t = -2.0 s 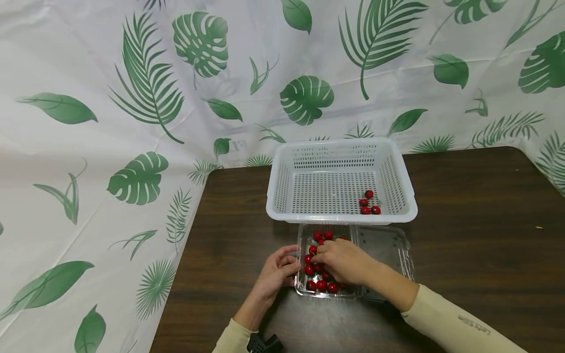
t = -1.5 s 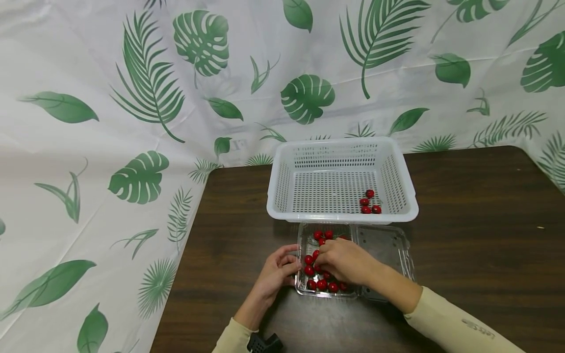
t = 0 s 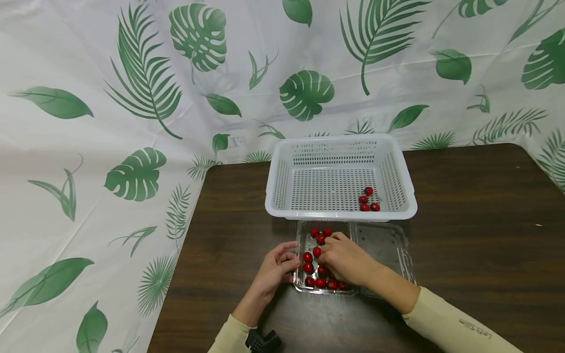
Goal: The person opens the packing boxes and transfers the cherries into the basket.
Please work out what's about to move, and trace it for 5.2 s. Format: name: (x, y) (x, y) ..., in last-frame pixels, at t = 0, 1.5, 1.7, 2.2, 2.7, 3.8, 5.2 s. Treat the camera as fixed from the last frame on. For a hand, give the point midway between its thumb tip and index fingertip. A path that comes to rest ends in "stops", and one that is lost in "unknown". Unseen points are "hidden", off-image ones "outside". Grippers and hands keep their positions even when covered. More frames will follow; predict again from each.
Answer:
pair of red cherries: (318, 252) (346, 203) (352, 199) (360, 188) (330, 202) (330, 202) hidden
red cherries with stems: hidden (332, 255) (332, 255) (332, 255) (332, 255) hidden (326, 266)
right hand: (325, 265) (350, 211) (355, 205) (360, 200) (360, 199) (341, 259) (327, 260)

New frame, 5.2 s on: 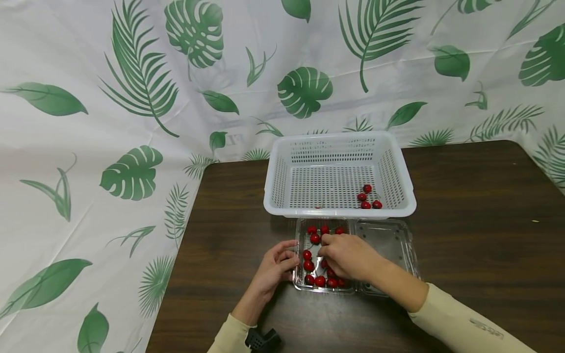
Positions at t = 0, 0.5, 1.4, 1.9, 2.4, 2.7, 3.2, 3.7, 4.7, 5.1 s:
red cherries with stems: (325, 264) (325, 264) (343, 210) (360, 202) (363, 200) (362, 200) (357, 207) stops
right hand: (327, 258) (322, 257) (349, 212) (365, 200) (365, 201) (364, 200) (357, 203) (324, 266) stops

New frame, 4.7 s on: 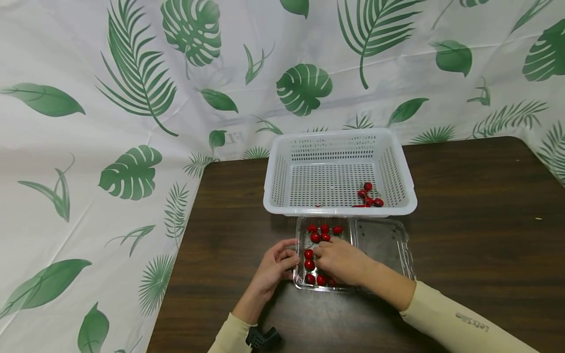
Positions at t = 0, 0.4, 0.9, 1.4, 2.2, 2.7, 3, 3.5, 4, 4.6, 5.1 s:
red cherry: (321, 279) (322, 279) (318, 271) (322, 260) (353, 212) (365, 200) (363, 201) (351, 203) stops
right hand: (327, 269) (328, 267) (327, 263) (329, 252) (356, 209) (369, 197) (371, 199) (373, 198) (350, 211) (331, 240) (332, 243)

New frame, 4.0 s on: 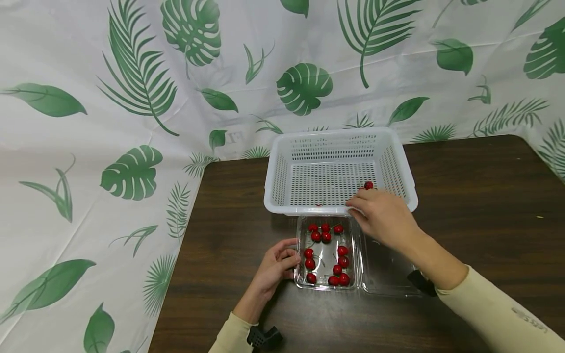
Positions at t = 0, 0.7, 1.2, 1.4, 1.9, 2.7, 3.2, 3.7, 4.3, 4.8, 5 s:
red cherry: (326, 237) (326, 237) (327, 241) (327, 243) (328, 247) (325, 248) (325, 244) (328, 238) (342, 220) (360, 202) (366, 197)
red cherry: (325, 228) (325, 228) (325, 228) (325, 228) (322, 233) (320, 236) (320, 233) (319, 226) (323, 254) stops
right hand: (350, 211) (331, 239) (333, 243) (334, 244) (336, 247) (329, 244) (331, 243) (331, 238) (344, 221) (361, 202) (367, 196)

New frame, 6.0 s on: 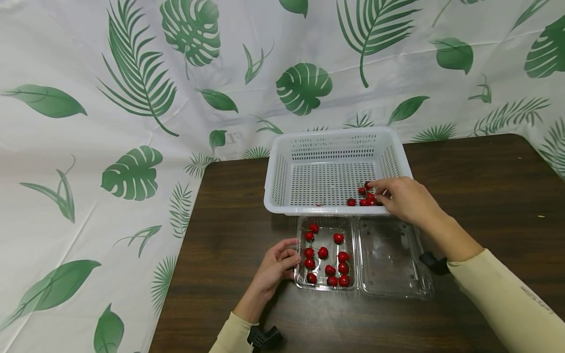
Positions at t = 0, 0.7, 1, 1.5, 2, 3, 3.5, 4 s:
red cherry: (323, 253) (323, 253) (323, 253) (323, 253) (321, 256) (329, 245) (335, 236) (346, 218)
right hand: (375, 192) (339, 217) (324, 245) (320, 256) (323, 260) (328, 250) (335, 241) (347, 222)

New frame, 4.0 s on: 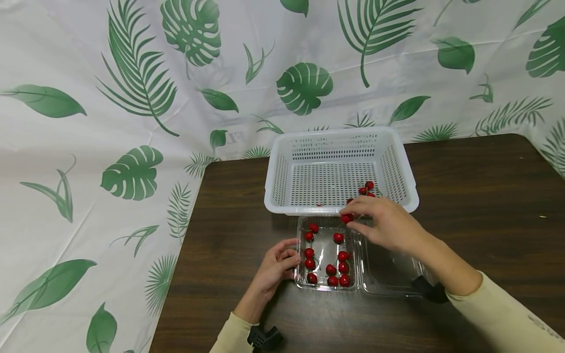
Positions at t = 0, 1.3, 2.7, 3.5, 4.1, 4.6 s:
red cherry: (347, 218) (366, 199) (364, 194) stops
right hand: (347, 222) (367, 201) (326, 265) (332, 273) (332, 276) (327, 271)

